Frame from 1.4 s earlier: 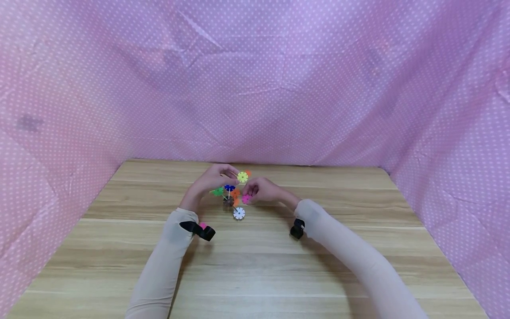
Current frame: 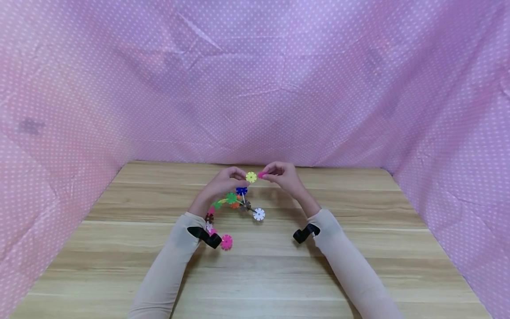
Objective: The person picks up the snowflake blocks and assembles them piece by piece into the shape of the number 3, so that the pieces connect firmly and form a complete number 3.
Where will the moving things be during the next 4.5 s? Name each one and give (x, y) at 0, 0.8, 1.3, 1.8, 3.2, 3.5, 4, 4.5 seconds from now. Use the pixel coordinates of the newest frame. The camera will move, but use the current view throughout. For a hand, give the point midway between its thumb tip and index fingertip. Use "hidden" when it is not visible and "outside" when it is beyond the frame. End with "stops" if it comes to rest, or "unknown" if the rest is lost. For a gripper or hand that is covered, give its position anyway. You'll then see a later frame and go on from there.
multicolored snowflake block assembly: (241, 191) (242, 193) (243, 194) (243, 196) (240, 203) (239, 204) (236, 206) (227, 204)
pink snowflake block: (262, 175) (261, 176) (261, 177) (262, 181) (256, 187) (255, 188) (251, 187) (240, 185)
left hand: (245, 181) (246, 183) (246, 184) (247, 186) (248, 188) (247, 189) (244, 190) (231, 187)
right hand: (261, 175) (259, 177) (259, 178) (259, 181) (254, 188) (254, 189) (253, 191) (246, 199)

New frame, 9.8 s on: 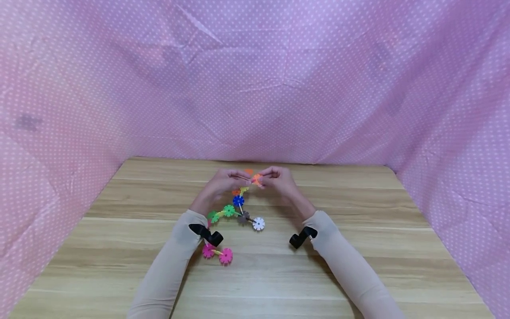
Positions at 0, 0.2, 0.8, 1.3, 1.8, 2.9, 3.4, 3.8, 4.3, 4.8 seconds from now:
multicolored snowflake block assembly: (238, 201) (237, 204) (229, 203) (226, 202) (227, 202) (230, 203) (231, 203) (232, 204) (235, 211) (237, 212)
pink snowflake block: (249, 183) (248, 184) (241, 183) (237, 183) (236, 182) (238, 183) (240, 184) (240, 186) stops
orange snowflake block: (257, 179) (256, 181) (248, 178) (244, 179) (243, 178) (246, 178) (247, 177) stops
orange snowflake block: (249, 172) (249, 172) (249, 172) (249, 172) (248, 174) (260, 179) (257, 177) (256, 176) (252, 179) (253, 180)
left hand: (248, 181) (249, 181) (241, 180) (238, 180) (237, 179) (240, 179) (241, 180) stops
right hand: (257, 179) (255, 179) (258, 177) (250, 176) (246, 175) (256, 178) stops

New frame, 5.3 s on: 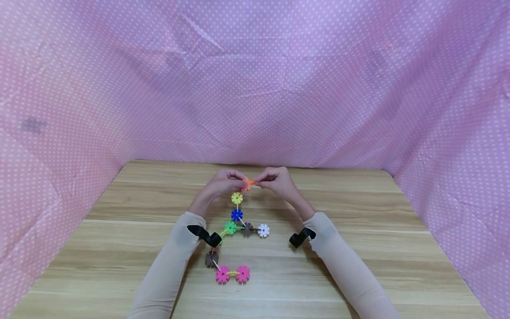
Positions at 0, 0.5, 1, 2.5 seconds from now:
pink snowflake block: (242, 191) (242, 191) (241, 191) (231, 192)
orange snowflake block: (247, 184) (247, 185) (247, 186) (237, 186)
left hand: (245, 184) (244, 184) (245, 184) (234, 186)
right hand: (253, 183) (252, 184) (252, 185) (246, 195)

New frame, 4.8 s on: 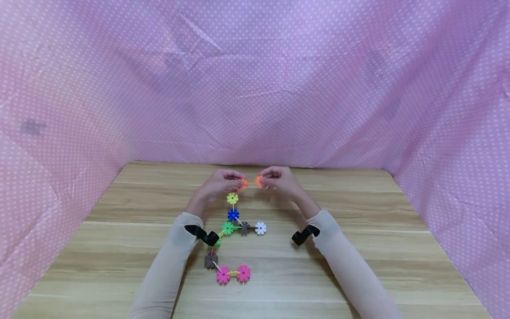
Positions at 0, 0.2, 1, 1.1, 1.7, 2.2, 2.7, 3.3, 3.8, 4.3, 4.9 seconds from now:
multicolored snowflake block assembly: (233, 215) (233, 216) (234, 216) (234, 216) (234, 216) (234, 217) (234, 217) (234, 214) (234, 215) (239, 210) (248, 210)
pink snowflake block: (237, 191) (238, 191) (239, 191) (239, 191) (239, 191) (239, 192) (240, 192) (239, 189) (240, 190) (244, 186) (256, 189)
orange snowflake block: (243, 184) (244, 184) (244, 186) (244, 185) (244, 185) (244, 186) (245, 185) (244, 183) (245, 184) (249, 181) (262, 184)
orange snowflake block: (249, 183) (250, 184) (250, 184) (251, 184) (251, 184) (251, 185) (251, 184) (250, 183) (251, 183) (257, 180) (270, 184)
orange snowflake block: (260, 182) (260, 182) (258, 182) (258, 182) (258, 183) (258, 184) (257, 184) (257, 182) (257, 182) (264, 181) (277, 185)
left hand: (242, 182) (242, 182) (244, 182) (245, 183) (246, 183) (246, 184) (247, 184) (247, 182) (245, 181) (237, 185) (227, 221)
right hand: (257, 180) (258, 180) (257, 181) (257, 181) (257, 181) (257, 181) (257, 181) (257, 180) (257, 180) (263, 178) (276, 183)

